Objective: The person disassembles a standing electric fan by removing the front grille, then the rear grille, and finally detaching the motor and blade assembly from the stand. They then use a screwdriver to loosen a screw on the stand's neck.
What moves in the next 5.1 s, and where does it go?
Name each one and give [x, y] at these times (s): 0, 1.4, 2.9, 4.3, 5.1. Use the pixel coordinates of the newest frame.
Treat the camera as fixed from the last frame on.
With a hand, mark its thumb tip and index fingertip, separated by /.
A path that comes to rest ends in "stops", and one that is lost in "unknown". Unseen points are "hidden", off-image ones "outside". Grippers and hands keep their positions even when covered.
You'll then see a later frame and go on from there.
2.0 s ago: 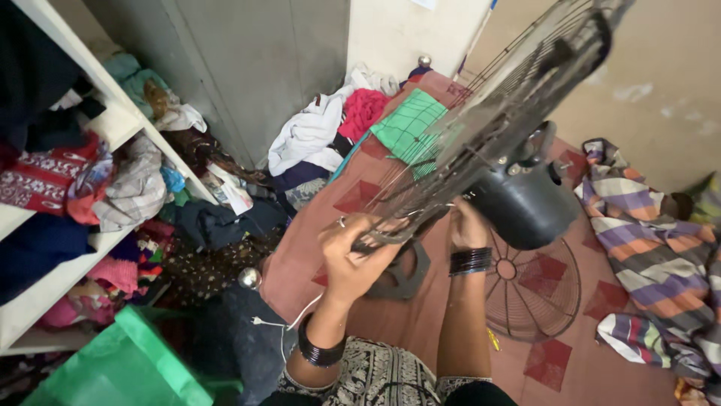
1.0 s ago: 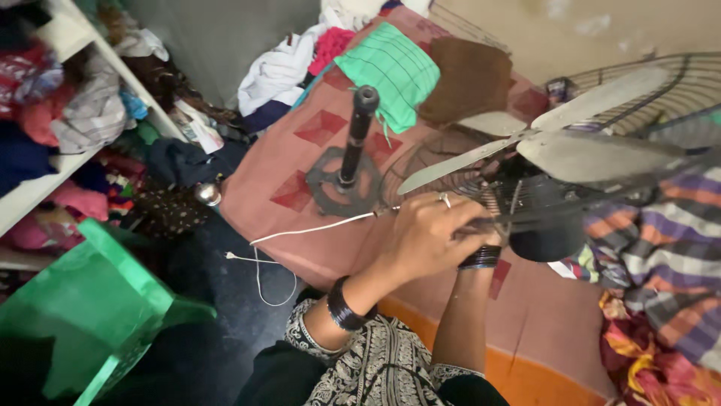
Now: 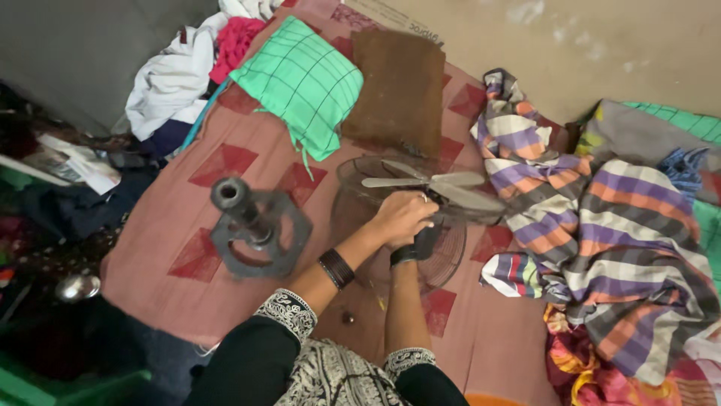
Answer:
fan head with motor, blades and rear grille: [428, 197] [389, 205] stops
black fan stand with hexagonal base: [250, 220] [250, 220] [227, 208] [219, 213] [229, 226]
left hand: [430, 225]/[429, 213] [275, 249]/[269, 233] [259, 204]/[252, 196] [251, 208]/[241, 192] [243, 214]/[242, 187]
right hand: [399, 204]/[404, 194] [309, 241]/[310, 223] [206, 194]/[210, 187] [203, 202]/[200, 174] [247, 220]/[257, 203]

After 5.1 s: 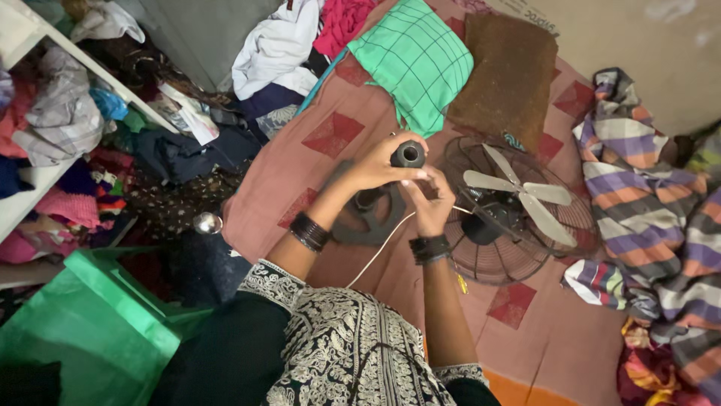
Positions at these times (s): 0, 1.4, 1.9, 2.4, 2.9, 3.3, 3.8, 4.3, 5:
black fan stand with hexagonal base: [381, 186] [391, 178] [382, 180] [372, 174] [371, 168] [368, 168] [364, 171] stops
yellow screwdriver: [461, 282] [460, 287] [420, 191] [411, 170] [405, 166] [402, 164] [392, 163] [394, 160] [399, 159]
left hand: [419, 175]/[421, 150] [460, 280]/[466, 271] [400, 183]/[397, 165] [397, 136]/[405, 129] [391, 126]/[401, 123] [388, 124]/[398, 121] [386, 125]/[394, 120] [403, 143]/[397, 122] [406, 145]/[400, 122]
right hand: [406, 183]/[418, 169] [454, 294]/[461, 283] [430, 214]/[426, 207] [419, 188]/[412, 192] [415, 182]/[405, 189] [413, 181]/[400, 181] [397, 178]/[384, 180] [392, 180]/[402, 175] [399, 177]/[402, 169]

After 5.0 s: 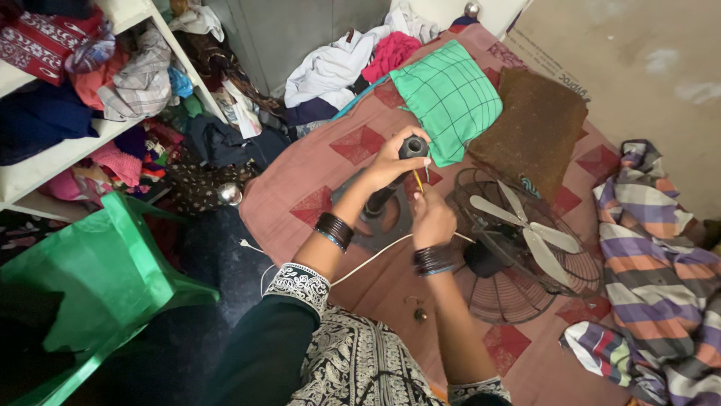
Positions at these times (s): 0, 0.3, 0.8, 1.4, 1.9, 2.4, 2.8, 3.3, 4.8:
yellow screwdriver: [419, 184] [418, 201] [424, 197] [421, 191] [423, 193] [427, 188] [425, 176] [428, 179] [442, 254]
left hand: [429, 163]/[427, 142] [428, 166]/[427, 144] [427, 166]/[426, 145] [425, 166]/[424, 146] [424, 166]/[424, 145] [425, 164]/[424, 143] [420, 160]/[420, 140] [396, 170]/[396, 172] [422, 251]/[422, 244]
right hand: [418, 194]/[421, 189] [422, 197]/[408, 190] [417, 200]/[424, 191] [420, 197]/[425, 185] [417, 194]/[423, 189] [406, 186]/[415, 183] [410, 172]/[416, 170] [412, 172]/[417, 171] [429, 254]/[432, 248]

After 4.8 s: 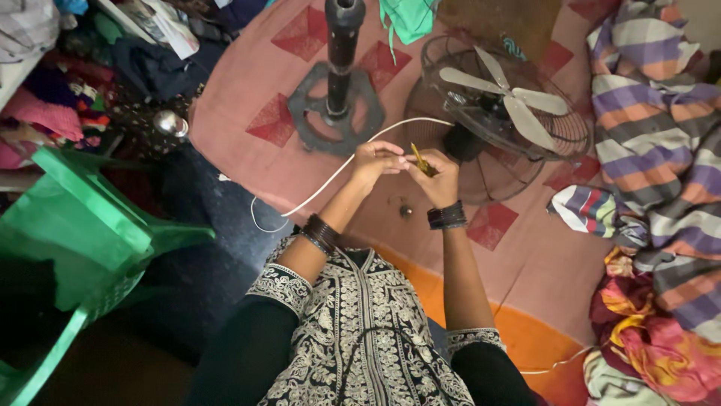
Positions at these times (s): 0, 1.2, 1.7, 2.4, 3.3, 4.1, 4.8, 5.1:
black fan stand with hexagonal base: [339, 77] [339, 77] [339, 77] [339, 77] [345, 91] [360, 113] [359, 98] [356, 118]
yellow screwdriver: [421, 161] [293, 130] [269, 114] [325, 106] [401, 85] [396, 76] [383, 90] [375, 110]
left hand: [400, 160]/[399, 152] [274, 146]/[271, 137] [252, 141]/[247, 132] [299, 106]/[297, 101] [375, 58]/[365, 22] [371, 108]/[381, 58] [403, 44]/[375, 27] [383, 95]/[378, 62]
right hand: [408, 164]/[410, 156] [285, 134]/[286, 131] [256, 116]/[263, 108] [317, 114]/[315, 106] [396, 98]/[389, 83] [372, 97]/[383, 67] [360, 95]/[364, 79] [344, 119]/[357, 99]

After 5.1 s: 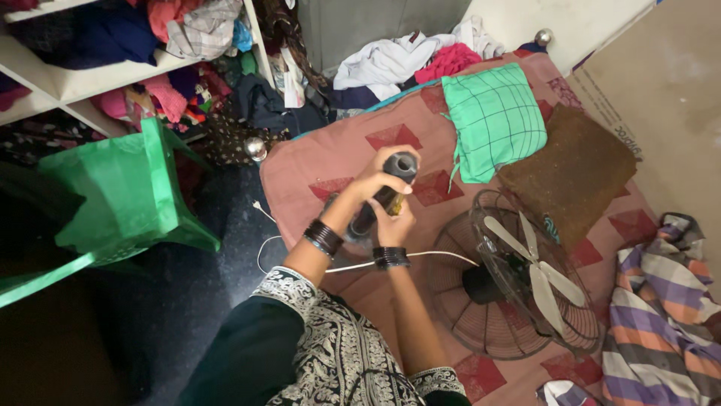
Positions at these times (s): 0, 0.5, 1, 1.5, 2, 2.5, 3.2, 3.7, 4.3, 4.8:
black fan stand with hexagonal base: [380, 201] [362, 205] [361, 200] [347, 219] [359, 230] [365, 235] [365, 235] [367, 231] stops
yellow screwdriver: [398, 204] [406, 208] [397, 216] [385, 232] [401, 241] [401, 242] [392, 233] [393, 227] [395, 232] [397, 240]
left hand: [407, 190]/[414, 168] [402, 188]/[396, 165] [403, 178]/[396, 167] [372, 202]/[371, 191] [394, 209]/[392, 195] [398, 213]/[397, 198] [397, 209]/[396, 195] [398, 206]/[396, 194] [399, 208]/[397, 193] [400, 211]/[397, 195]
right hand: [371, 198]/[388, 189] [397, 217]/[399, 200] [392, 225]/[390, 219] [382, 239]/[385, 228] [394, 248]/[397, 237] [395, 247]/[398, 235] [391, 242]/[388, 253] [395, 241]/[404, 242] [392, 240]/[397, 242] [401, 240]/[392, 242]

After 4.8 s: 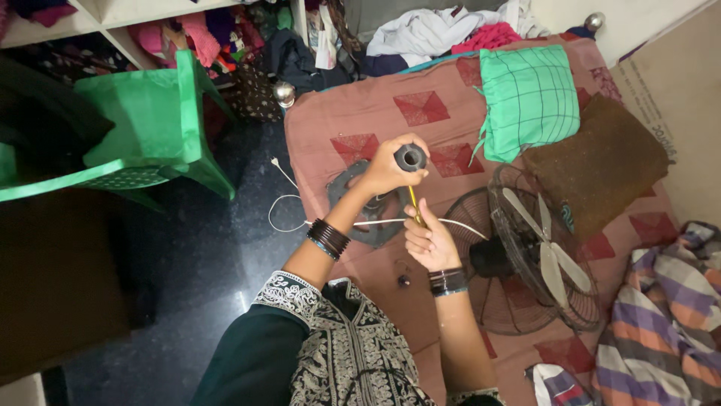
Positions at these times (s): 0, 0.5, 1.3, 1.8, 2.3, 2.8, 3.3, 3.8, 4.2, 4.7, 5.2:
yellow screwdriver: [416, 206] [409, 196] [409, 214] [413, 196] [420, 192] [422, 201] [432, 199] [423, 200] [418, 207] stops
left hand: [424, 176]/[423, 159] [423, 174]/[422, 156] [426, 174]/[423, 156] [424, 171]/[422, 154] [417, 172]/[416, 145] [388, 175]/[384, 173] [401, 180]/[405, 178] [413, 174]/[406, 143] [411, 176]/[407, 144] [412, 178]/[402, 148] [405, 184]/[397, 182]
right hand: [421, 207]/[410, 209] [407, 209]/[410, 199] [418, 207]/[399, 198] [410, 208]/[416, 196] [419, 205]/[428, 199] [418, 204]/[424, 196] [420, 201]/[421, 201] [411, 184]/[414, 182] stops

